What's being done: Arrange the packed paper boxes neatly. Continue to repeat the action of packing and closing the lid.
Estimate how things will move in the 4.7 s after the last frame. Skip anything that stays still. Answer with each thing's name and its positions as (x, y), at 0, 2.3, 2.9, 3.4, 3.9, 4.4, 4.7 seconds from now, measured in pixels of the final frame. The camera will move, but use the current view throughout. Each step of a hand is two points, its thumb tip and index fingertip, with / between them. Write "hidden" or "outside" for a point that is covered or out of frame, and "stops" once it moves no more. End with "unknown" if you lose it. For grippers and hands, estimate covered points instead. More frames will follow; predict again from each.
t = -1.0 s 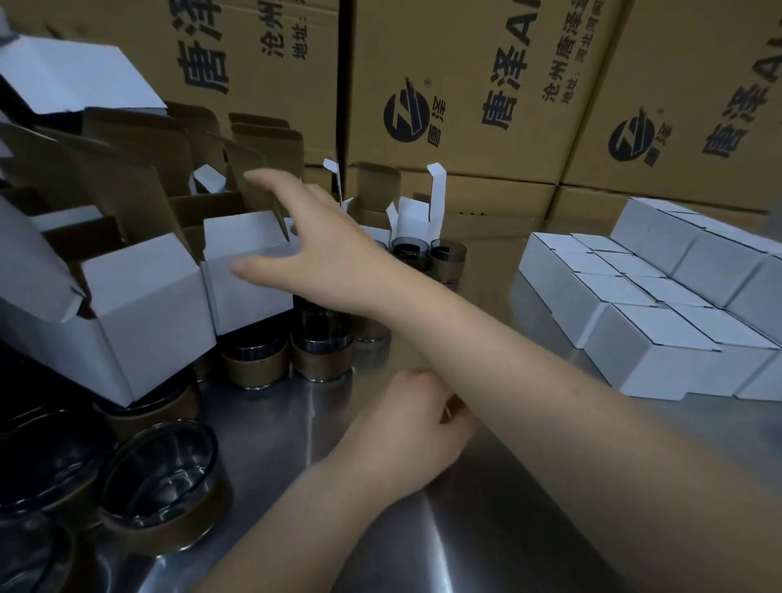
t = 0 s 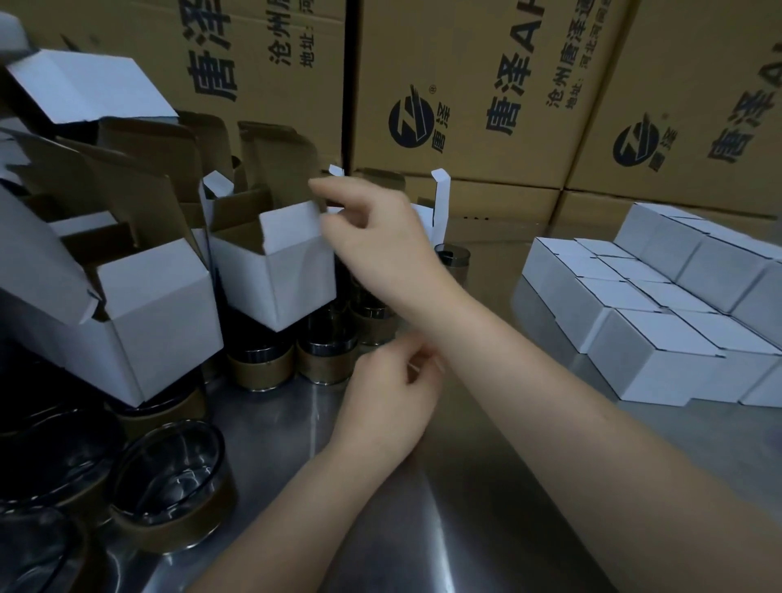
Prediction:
small white paper box: (274, 265) (456, 357) (452, 361) stops
smoked glass cup with brown sleeve: (171, 485) (171, 485) (251, 403) (405, 308) (446, 290) (455, 290) (460, 286)
left hand: (428, 356)/(445, 365) (463, 381)/(427, 282) unknown

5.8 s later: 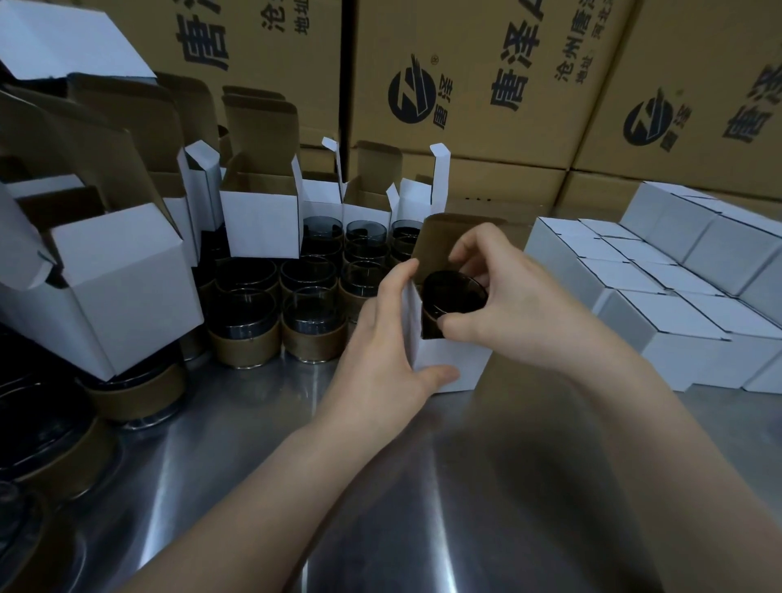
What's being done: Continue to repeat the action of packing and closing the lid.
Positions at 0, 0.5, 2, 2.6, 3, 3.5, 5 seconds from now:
smoked glass cup with brown sleeve: (451, 302) (450, 316) (450, 323) (450, 323) hidden hidden hidden
left hand: (457, 370)/(415, 254) (467, 378)/(429, 259) (453, 326)/(445, 280) (425, 319)/(406, 273) (428, 315)/(407, 245) (405, 311)/(436, 300) (449, 333)/(433, 299)
right hand: (437, 320)/(450, 260) (431, 333)/(449, 266) (476, 276)/(480, 255) (447, 305)/(458, 272) (451, 304)/(445, 290) (489, 314)/(447, 294) (474, 350)/(443, 294)

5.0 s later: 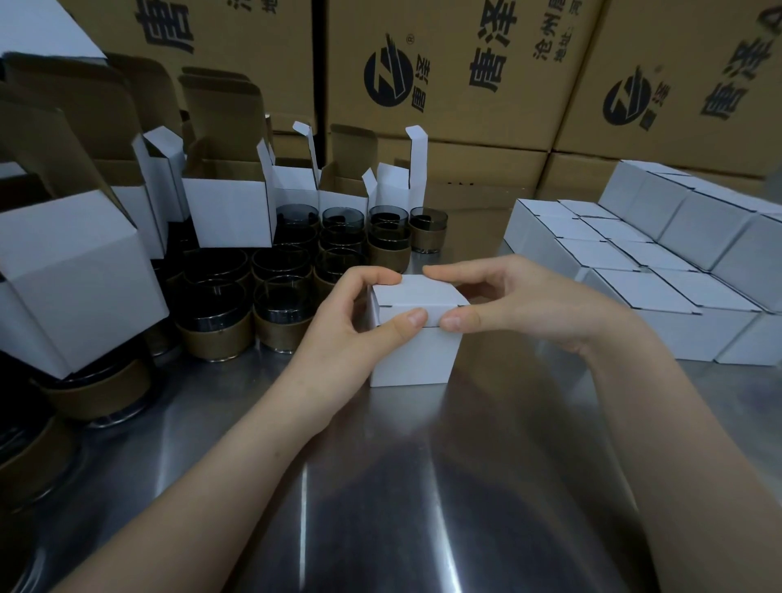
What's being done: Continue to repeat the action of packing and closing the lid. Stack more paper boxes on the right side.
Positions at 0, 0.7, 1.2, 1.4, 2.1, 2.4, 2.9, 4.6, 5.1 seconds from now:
small white paper box: (417, 333) (415, 333) (415, 332) (414, 332) (416, 325) (415, 322) (431, 279) hidden (566, 161)
left hand: (421, 317)/(405, 283) (405, 303)/(401, 279) (407, 311)/(392, 260) (408, 312)/(391, 256) (437, 359)/(383, 278) (448, 345)/(382, 272) (447, 324)/(373, 226) unknown
right hand: (446, 332)/(417, 277) (442, 303)/(420, 279) (431, 314)/(418, 280) (428, 315)/(415, 281) (430, 304)/(433, 287) (409, 314)/(425, 280) (422, 306)/(456, 239) unknown

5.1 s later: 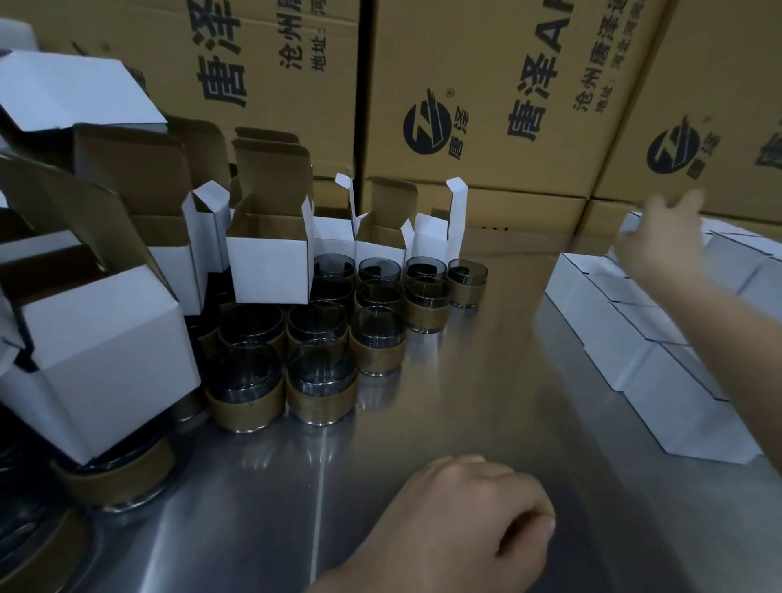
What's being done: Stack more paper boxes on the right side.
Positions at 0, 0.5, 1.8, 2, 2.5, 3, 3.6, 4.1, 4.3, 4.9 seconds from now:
small white paper box: (384, 242) (379, 242) (466, 274) (456, 336) (449, 380) (452, 386) (446, 380) (448, 382) (448, 380) (454, 386)
smoked glass cup with brown sleeve: (466, 282) (466, 282) hidden hidden hidden hidden hidden (489, 289) (517, 292) (544, 289)

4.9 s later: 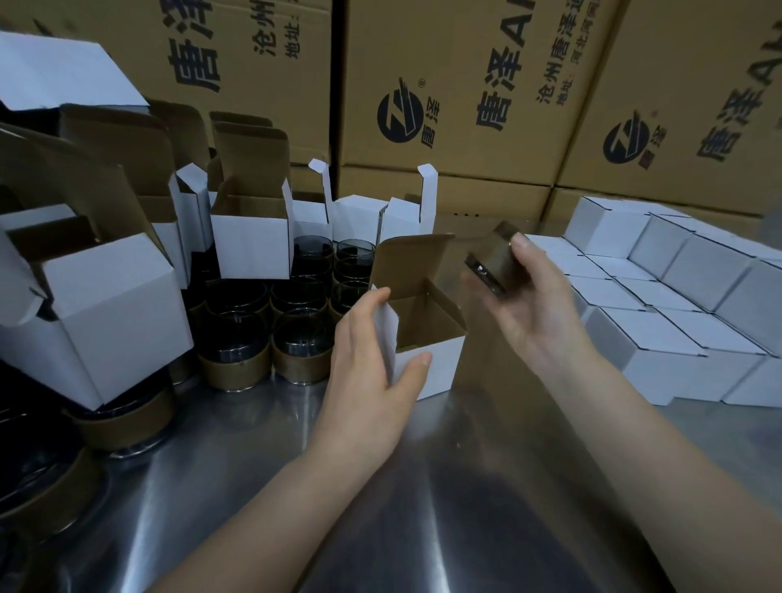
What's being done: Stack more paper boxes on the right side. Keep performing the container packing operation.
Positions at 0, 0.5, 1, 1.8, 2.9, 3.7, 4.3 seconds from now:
small white paper box: (422, 341) (429, 357) (433, 359) (435, 363) (439, 367) (439, 364) (434, 371)
smoked glass cup with brown sleeve: (500, 259) (430, 283) (441, 285) (436, 314) (432, 334) (437, 349) (437, 349)
left hand: (424, 353)/(390, 284) (432, 355)/(392, 275) (436, 358)/(384, 265) (440, 361)/(397, 270) (443, 365)/(403, 274) (443, 363)/(407, 279) (408, 327)/(419, 295)
right hand: (507, 241)/(500, 239) (458, 283)/(437, 230) (452, 293)/(445, 236) (426, 327)/(429, 283) (415, 356)/(447, 322) (482, 292)/(479, 269) (441, 320)/(445, 295)

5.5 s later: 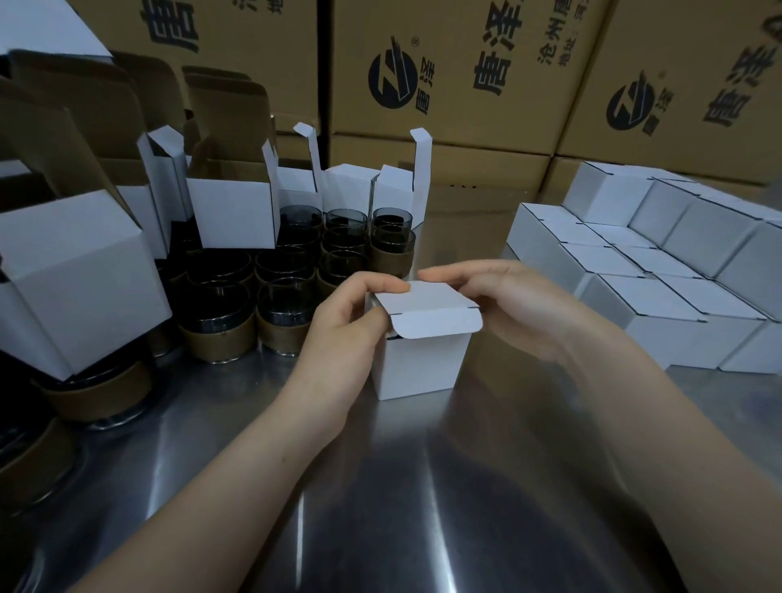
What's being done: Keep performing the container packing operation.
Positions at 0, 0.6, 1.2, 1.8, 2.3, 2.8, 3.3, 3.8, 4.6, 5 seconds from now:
small white paper box: (423, 341) (421, 339) (421, 342) (421, 343) (423, 342) (421, 343) (421, 343) (421, 342) (413, 318) (412, 307)
left hand: (395, 302)/(414, 293) (453, 352)/(410, 300) (452, 331)/(415, 295) (442, 323)/(415, 292) (420, 298)/(415, 297) (420, 318)/(414, 299) (424, 327)/(419, 298) (423, 324)/(418, 290) (421, 357)/(382, 263) (416, 337)/(384, 264)
right hand: (460, 299)/(421, 286) (445, 344)/(418, 287) (449, 329)/(423, 281) (457, 333)/(429, 285) (446, 291)/(421, 288) (449, 315)/(426, 291) (437, 325)/(423, 290) (441, 317)/(418, 287) (431, 282)/(449, 283) (421, 310)/(436, 263)

